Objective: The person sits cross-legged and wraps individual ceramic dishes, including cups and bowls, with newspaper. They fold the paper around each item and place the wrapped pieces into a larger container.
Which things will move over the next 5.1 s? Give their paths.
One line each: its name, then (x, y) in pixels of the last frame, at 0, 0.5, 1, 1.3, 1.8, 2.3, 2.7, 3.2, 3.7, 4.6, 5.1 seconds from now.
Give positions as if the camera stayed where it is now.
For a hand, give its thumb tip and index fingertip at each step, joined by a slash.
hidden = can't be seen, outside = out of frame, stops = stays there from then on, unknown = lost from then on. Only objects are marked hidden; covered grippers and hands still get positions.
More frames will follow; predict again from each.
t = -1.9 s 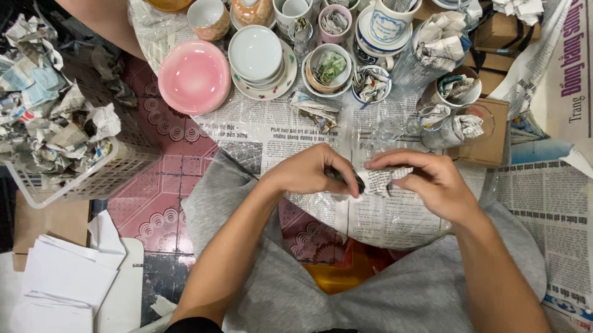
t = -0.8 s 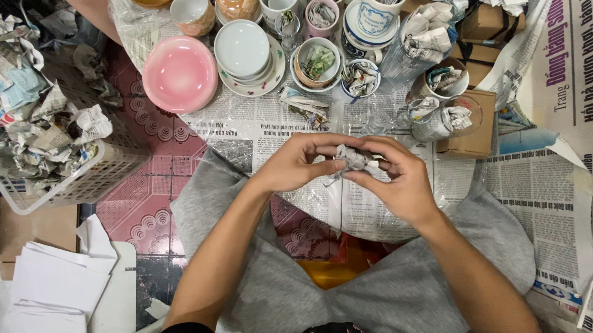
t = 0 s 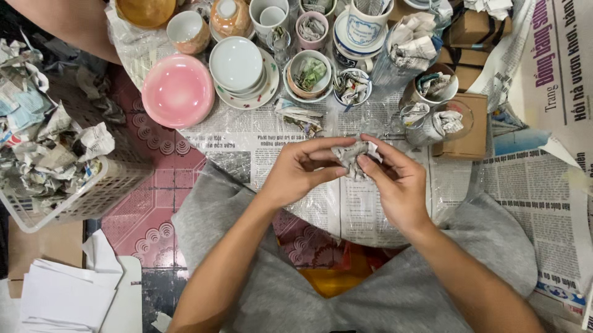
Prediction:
small crumpled newspaper piece: (356, 157) (365, 150) (361, 146) (370, 162) (372, 170) (373, 167) (403, 132) (365, 137) hidden hidden (371, 115)
small clear shot glass: (371, 123) (371, 123) (371, 123) (371, 123) (371, 123) (371, 123) (371, 123) (356, 140) (351, 138) (361, 135) (370, 119)
left hand: (344, 174)/(353, 139) (352, 170)/(357, 146) (347, 159)/(338, 144) (357, 182)/(363, 158) (361, 175)/(358, 164) (354, 157)/(356, 149) (364, 165)/(356, 117) (364, 149)/(362, 121) (362, 150)/(359, 123) (317, 135)/(334, 114) (295, 131)/(316, 114)
right hand: (362, 162)/(363, 138) (369, 158)/(369, 135) (375, 150)/(380, 132) (382, 159)/(378, 145) (381, 167)/(375, 155) (364, 178)/(368, 154) (399, 137)/(401, 123) (372, 139)/(367, 130) (373, 140)/(369, 132) (359, 140)/(363, 126) (372, 125)/(373, 101)

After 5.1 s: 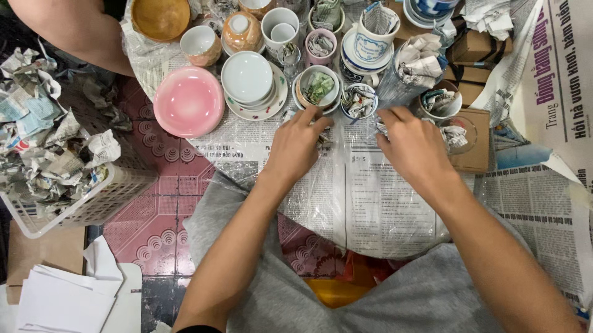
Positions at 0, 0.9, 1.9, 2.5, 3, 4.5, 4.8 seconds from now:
small crumpled newspaper piece: (382, 127) (390, 117) stops
small clear shot glass: (382, 130) (389, 120) stops
newspaper strip with red SAIGON lettering: (310, 128) (314, 133) (369, 154) (381, 146) (379, 141) (355, 153) (351, 150)
left hand: (305, 141)/(326, 124) (308, 143)/(312, 128) (367, 174)/(366, 156) (360, 176)/(362, 135) (355, 166)/(359, 131) (341, 138)/(344, 125) (333, 134)/(338, 126)
right hand: (381, 136)/(382, 113) (316, 149)/(325, 123) (372, 157)/(370, 147) (396, 149)/(394, 129) (393, 148)/(393, 130) (371, 153)/(375, 143) (370, 153)/(368, 144)

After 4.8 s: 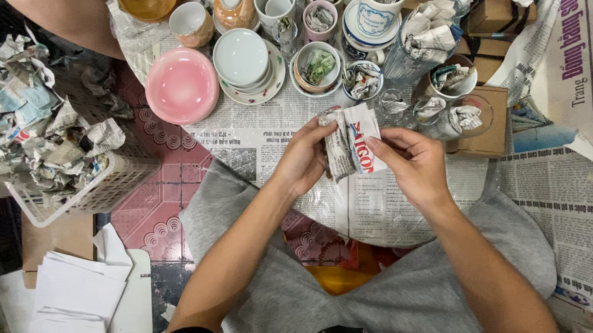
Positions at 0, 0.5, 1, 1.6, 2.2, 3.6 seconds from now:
newspaper strip with red SAIGON lettering: (350, 142) (356, 139) (368, 137) (374, 141) (395, 143) (366, 173)
left hand: (333, 125)/(339, 116) (338, 122)/(334, 126) (325, 123)/(335, 122) (334, 132)/(334, 130) (331, 127)/(335, 128) (260, 91)/(266, 100)
right hand: (373, 145)/(371, 136) (387, 142)/(382, 131) (411, 137)/(407, 121) (423, 138)/(420, 119) (462, 137)/(460, 121) (427, 167)/(425, 154)

